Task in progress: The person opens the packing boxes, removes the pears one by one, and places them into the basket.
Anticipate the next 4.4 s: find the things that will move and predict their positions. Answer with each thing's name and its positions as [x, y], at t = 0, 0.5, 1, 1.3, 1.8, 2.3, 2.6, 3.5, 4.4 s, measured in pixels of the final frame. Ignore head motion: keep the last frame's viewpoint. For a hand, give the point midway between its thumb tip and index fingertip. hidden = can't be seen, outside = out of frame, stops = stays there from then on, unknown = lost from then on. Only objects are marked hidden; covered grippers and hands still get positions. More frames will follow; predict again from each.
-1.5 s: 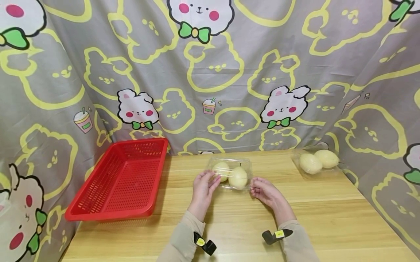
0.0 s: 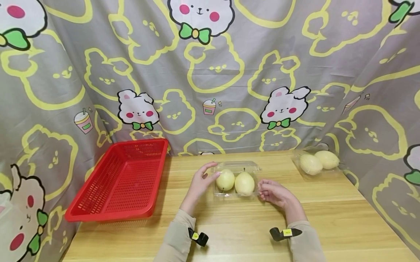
left hand: [218, 170] [218, 168] [217, 164] [216, 160] [213, 159] [213, 159] [213, 159] [212, 162] [213, 165]
right hand: [261, 191] [261, 179] [258, 179] [257, 179] stops

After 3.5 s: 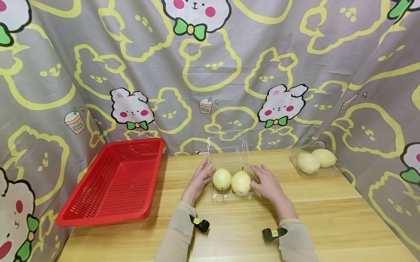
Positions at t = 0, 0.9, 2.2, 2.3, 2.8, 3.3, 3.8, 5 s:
left hand: [209, 162] [210, 165] [213, 162] [216, 164] [227, 170] [231, 178] [230, 182] [229, 183]

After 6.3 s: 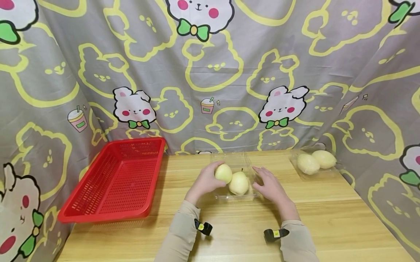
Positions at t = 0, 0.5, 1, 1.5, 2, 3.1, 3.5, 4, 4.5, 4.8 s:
yellow pear: [223, 174] [219, 170] [213, 166] [206, 163] [200, 161] [191, 153] [182, 152] [165, 152] [145, 150] [139, 147]
left hand: [225, 173] [221, 169] [215, 165] [207, 162] [201, 159] [192, 152] [183, 151] [165, 150] [144, 148] [137, 146]

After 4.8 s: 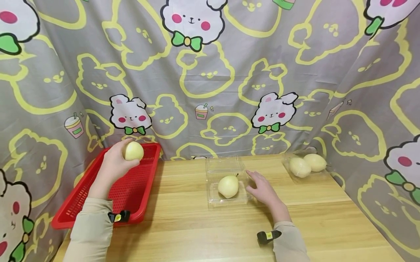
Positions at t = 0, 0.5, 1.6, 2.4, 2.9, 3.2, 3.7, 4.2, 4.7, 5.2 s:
yellow pear: [134, 151] [132, 150] [131, 161] [137, 168] [137, 169] [137, 169] [139, 170] stops
left hand: [133, 150] [131, 148] [131, 158] [138, 166] [137, 168] [137, 168] [139, 168] [139, 167] [138, 163] [140, 157]

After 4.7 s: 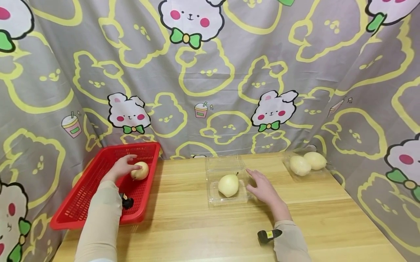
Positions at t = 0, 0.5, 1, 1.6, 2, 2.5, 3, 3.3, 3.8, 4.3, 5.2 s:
left hand: [137, 162] [139, 156] [141, 152] [150, 150] [159, 153] [173, 158] [190, 155] [204, 156] [218, 164] [226, 172] [231, 182]

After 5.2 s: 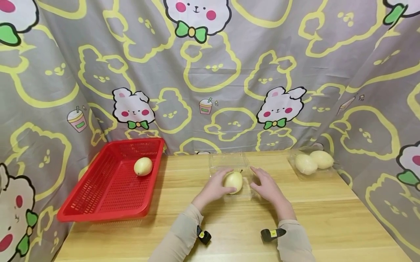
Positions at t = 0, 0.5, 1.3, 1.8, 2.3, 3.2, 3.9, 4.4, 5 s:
yellow pear: [234, 182] [234, 183] [234, 183] [234, 182] [232, 178] [228, 172] [218, 164] [211, 160] [205, 157]
left hand: [235, 180] [237, 182] [236, 183] [236, 181] [234, 177] [230, 171] [219, 164] [212, 161] [206, 157]

